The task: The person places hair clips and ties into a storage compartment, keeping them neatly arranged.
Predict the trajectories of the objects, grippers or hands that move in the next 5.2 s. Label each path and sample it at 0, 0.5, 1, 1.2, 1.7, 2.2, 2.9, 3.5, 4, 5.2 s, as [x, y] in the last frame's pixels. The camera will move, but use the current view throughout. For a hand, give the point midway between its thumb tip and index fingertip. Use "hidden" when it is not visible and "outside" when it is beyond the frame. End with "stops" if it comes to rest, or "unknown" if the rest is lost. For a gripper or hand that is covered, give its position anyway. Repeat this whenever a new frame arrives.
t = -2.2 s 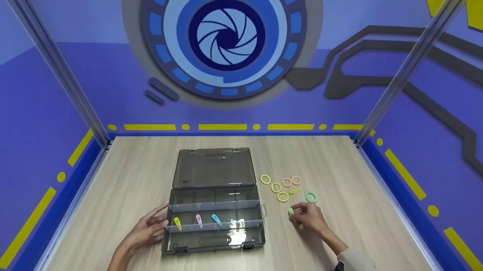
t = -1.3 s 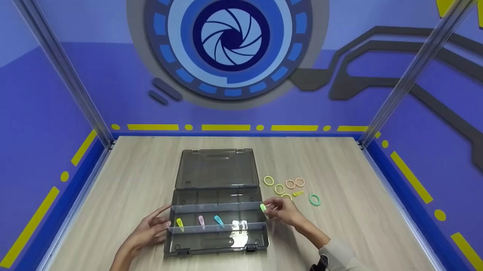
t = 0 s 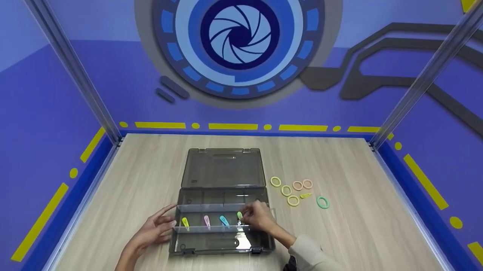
yellow hair clip: [306, 196] [306, 196] [306, 196] [306, 196] [306, 196] [305, 196] [303, 196] hidden hidden [287, 202]
right hand: [246, 218] [246, 220] [246, 220] [246, 219] [261, 213] [295, 199] [305, 198] [305, 199] [307, 207] [290, 206]

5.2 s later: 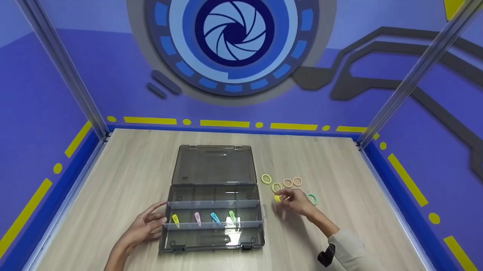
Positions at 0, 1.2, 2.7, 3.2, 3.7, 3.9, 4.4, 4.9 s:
yellow hair clip: [278, 199] [254, 206] [243, 214] stops
right hand: [281, 202] [258, 209] [247, 214] [246, 214] [255, 207] [268, 198] [290, 192] [289, 196]

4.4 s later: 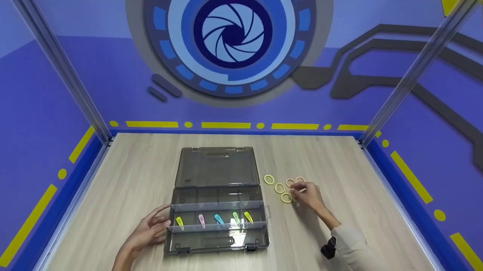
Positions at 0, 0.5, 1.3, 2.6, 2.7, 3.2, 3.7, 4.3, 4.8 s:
yellow hair tie: [287, 197] [287, 198] [290, 200] [252, 189] [247, 188] [223, 192] [208, 195] [192, 200] [185, 202]
right hand: [293, 192] [292, 195] [294, 199] [257, 188] [252, 188] [229, 192] [215, 195] [200, 199] [194, 201]

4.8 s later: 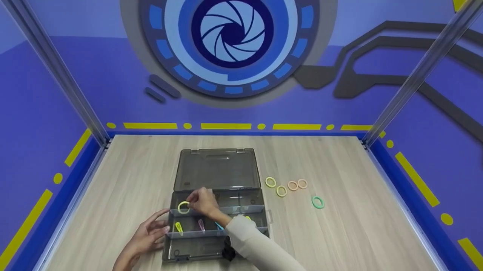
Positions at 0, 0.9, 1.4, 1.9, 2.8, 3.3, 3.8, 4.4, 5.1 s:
right hand: [193, 206] [192, 205] [208, 199] [236, 189] [289, 182] [296, 185] [298, 189] [297, 191] [291, 188]

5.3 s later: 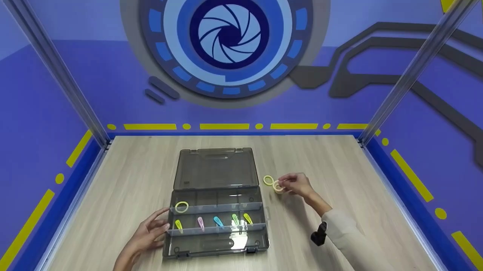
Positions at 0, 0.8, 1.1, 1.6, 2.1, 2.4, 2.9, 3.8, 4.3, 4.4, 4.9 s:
peach hair tie: [278, 185] [245, 191] [232, 194] [220, 199] [211, 200] [203, 202] [198, 204] stops
right hand: [281, 184] [250, 191] [238, 194] [225, 198] [218, 200] [210, 202] [206, 202] [210, 198] [242, 185] [250, 183] [290, 184]

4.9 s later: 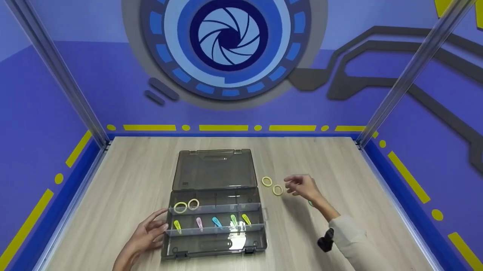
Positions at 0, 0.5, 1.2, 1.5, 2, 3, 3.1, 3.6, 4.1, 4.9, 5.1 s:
green hair tie: [311, 203] [311, 203] [315, 202] [315, 201] [315, 202] [302, 197] [298, 196] [278, 198] [264, 195] [242, 197] [237, 197]
right hand: [288, 185] [314, 192] [319, 198] [321, 200] [319, 203] [308, 196] [303, 195] [284, 197] [270, 196] [248, 197] [243, 197]

